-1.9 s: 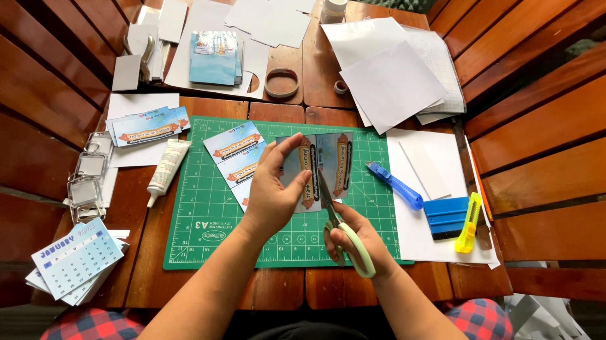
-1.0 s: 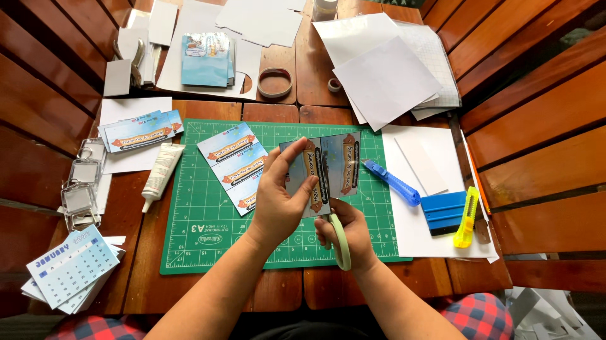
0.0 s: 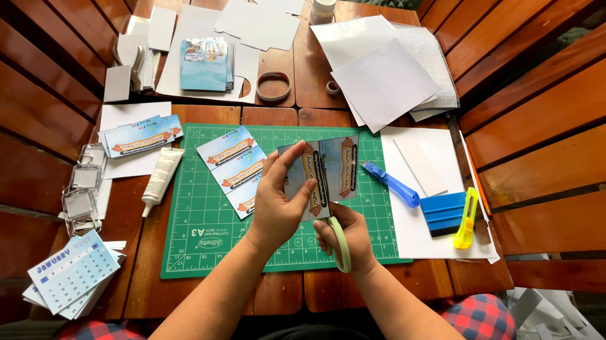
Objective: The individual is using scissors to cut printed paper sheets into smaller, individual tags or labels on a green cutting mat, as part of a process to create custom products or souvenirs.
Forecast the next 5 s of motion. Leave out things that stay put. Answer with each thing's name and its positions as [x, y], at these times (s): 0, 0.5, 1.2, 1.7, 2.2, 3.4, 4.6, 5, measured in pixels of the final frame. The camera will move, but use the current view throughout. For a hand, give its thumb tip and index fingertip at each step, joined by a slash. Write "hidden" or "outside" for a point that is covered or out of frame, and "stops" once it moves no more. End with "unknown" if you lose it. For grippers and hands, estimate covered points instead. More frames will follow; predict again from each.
green-handled scissors: [333, 220] [335, 221] [339, 223] [339, 223] [341, 222] [389, 219] [388, 231] [401, 242]
printed two-tag sheet: [317, 177] [318, 179] [324, 186] [323, 186] [326, 190] [312, 177] [320, 191] [302, 138]
left hand: [312, 183]/[299, 143] [314, 185]/[301, 146] [320, 191]/[308, 152] [318, 191]/[306, 152] [323, 196]/[311, 156] [312, 175]/[297, 145] [315, 184]/[325, 162] [283, 146]/[266, 131]
right hand: [314, 223]/[314, 212] [313, 225]/[313, 210] [317, 227]/[318, 212] [315, 226]/[316, 211] [316, 222]/[318, 205] [374, 217]/[375, 209] [380, 239]/[383, 216] [369, 221]/[377, 191]

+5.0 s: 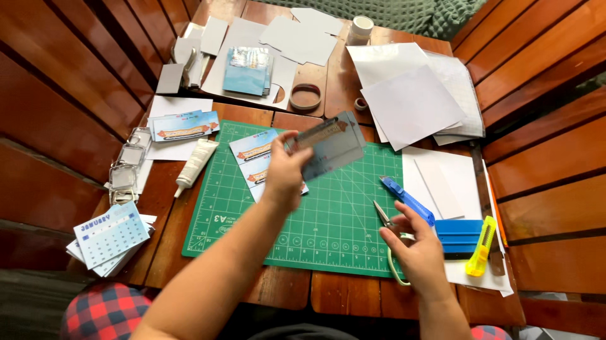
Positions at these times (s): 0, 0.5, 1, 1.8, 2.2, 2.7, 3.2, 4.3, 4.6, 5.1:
printed two-tag sheet: [328, 145] [361, 196] [347, 221] [348, 226] [348, 226] [351, 222] [345, 218] hidden hidden hidden
stack of printed tags: [185, 126] [185, 126] [201, 126] [195, 130] [195, 129] [251, 106] [346, 204] [350, 218] stops
left hand: [309, 150]/[295, 135] [280, 157]/[263, 123] [196, 146]/[186, 109] [191, 150]/[181, 121] [191, 151]/[180, 119] [232, 121]/[243, 103] [341, 211]/[345, 198] [328, 216]/[342, 197] [333, 220]/[346, 203] [333, 220]/[342, 199]
right hand: [382, 231]/[393, 205] [376, 212]/[370, 200] [373, 238]/[360, 212] [371, 240]/[360, 218] [373, 242]/[359, 220] [369, 232]/[365, 220] [353, 222]/[366, 205] [357, 231]/[371, 201] [357, 224]/[365, 200] [348, 227]/[352, 208]

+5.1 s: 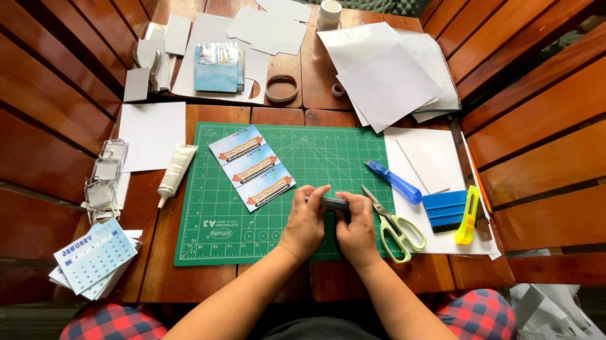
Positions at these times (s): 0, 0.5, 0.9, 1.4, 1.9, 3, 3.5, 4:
stack of printed tags: [334, 203] [331, 202] [332, 203] [331, 207] [158, 111] [146, 123] stops
printed three-tag sheet: [251, 168] [251, 168] [251, 168] [251, 168] [251, 168] [259, 169] [262, 174] [260, 142]
left hand: [322, 207]/[327, 186] [319, 205]/[323, 186] [324, 206]/[330, 187] [318, 211]/[325, 202] [147, 114]/[142, 94] [254, 160]/[243, 131] [246, 167]/[234, 140] [234, 151]/[231, 147]

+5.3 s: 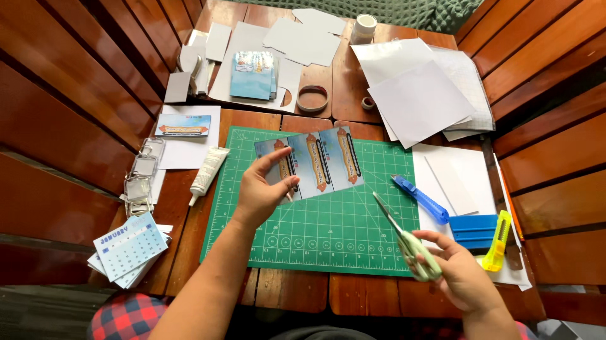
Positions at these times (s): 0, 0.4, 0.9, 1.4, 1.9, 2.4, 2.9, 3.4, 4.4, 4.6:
green-handled scissors: [404, 240] [393, 241] [357, 235] [364, 236] [366, 236] [366, 235] [367, 235] stops
printed three-tag sheet: [309, 163] [306, 156] [325, 152] [336, 158] [341, 159] [341, 159] [342, 159] [342, 160] [348, 169] [348, 170]
left hand: [298, 180]/[290, 151] [294, 174]/[283, 144] [315, 174]/[304, 137] [320, 178]/[313, 142] [324, 178]/[318, 142] [324, 178]/[318, 142] [326, 180]/[321, 144] [328, 181]/[321, 143] [333, 191]/[327, 153] [332, 190]/[327, 152]
right hand: [419, 256]/[414, 234] [386, 250]/[373, 239] [348, 247]/[342, 236] [354, 242]/[347, 230] [358, 242]/[350, 229] [358, 243]/[350, 229] [358, 243]/[351, 230] [359, 243]/[351, 234] stops

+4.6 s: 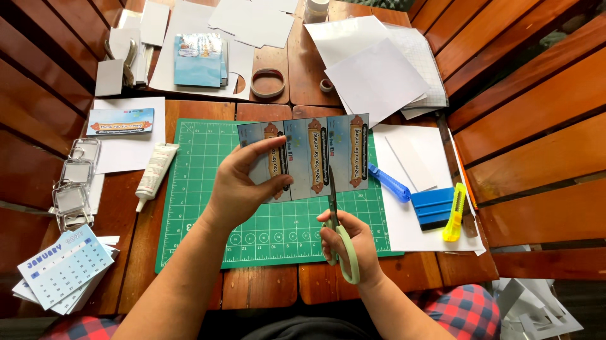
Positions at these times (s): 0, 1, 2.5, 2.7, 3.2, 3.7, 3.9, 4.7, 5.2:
green-handled scissors: [336, 223] [338, 224] [341, 221] [342, 221] [343, 220] [342, 221] [344, 223] [344, 223] [362, 223]
printed three-tag sheet: [304, 158] [310, 165] [314, 168] [314, 168] [314, 168] [314, 169] [318, 176] [318, 176] [294, 169]
left hand: [290, 180]/[281, 141] [294, 186]/[286, 147] [301, 189]/[293, 149] [302, 189]/[295, 149] [303, 190]/[296, 149] [303, 191]/[295, 149] [305, 195]/[297, 153] [305, 197]/[298, 154] [282, 189]/[276, 149]
right hand: [320, 231]/[319, 222] [322, 233]/[319, 222] [325, 229]/[321, 216] [326, 228]/[323, 216] [326, 229]/[323, 218] [326, 229]/[322, 218] [326, 227]/[331, 231] [326, 227]/[332, 224] [361, 237]/[337, 210]

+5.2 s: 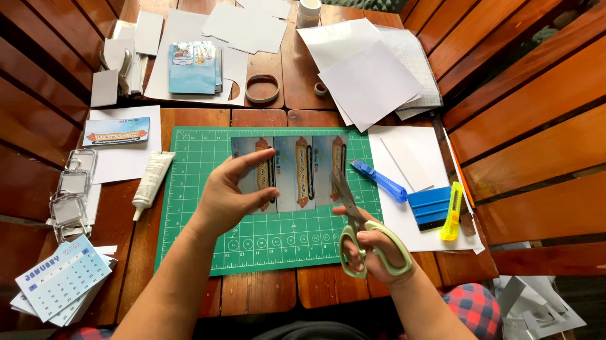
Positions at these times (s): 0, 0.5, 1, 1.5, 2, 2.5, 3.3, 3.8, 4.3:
green-handled scissors: [358, 225] [343, 224] [344, 225] [344, 226] [347, 224] [349, 222] [350, 216] [348, 211] [338, 225]
printed three-tag sheet: [289, 174] [294, 181] [310, 187] [311, 187] [314, 190] [317, 192] [316, 196] [303, 195] [272, 140]
single printed tag: hidden hidden hidden hidden hidden hidden [362, 176] [354, 181] [337, 194]
left hand: [277, 193]/[271, 154] [284, 200]/[277, 160] [299, 205]/[289, 163] [301, 207]/[292, 166] [303, 212]/[293, 167] [306, 212]/[297, 167] [309, 216]/[300, 171] [304, 211]/[294, 165] [280, 169]/[262, 128]
right hand: [357, 239]/[333, 213] [335, 244]/[323, 204] [321, 225]/[322, 212] [322, 225]/[321, 210] [322, 223]/[323, 206] [325, 221]/[327, 208] [325, 221]/[328, 202] [329, 217]/[331, 201] [324, 235]/[319, 220]

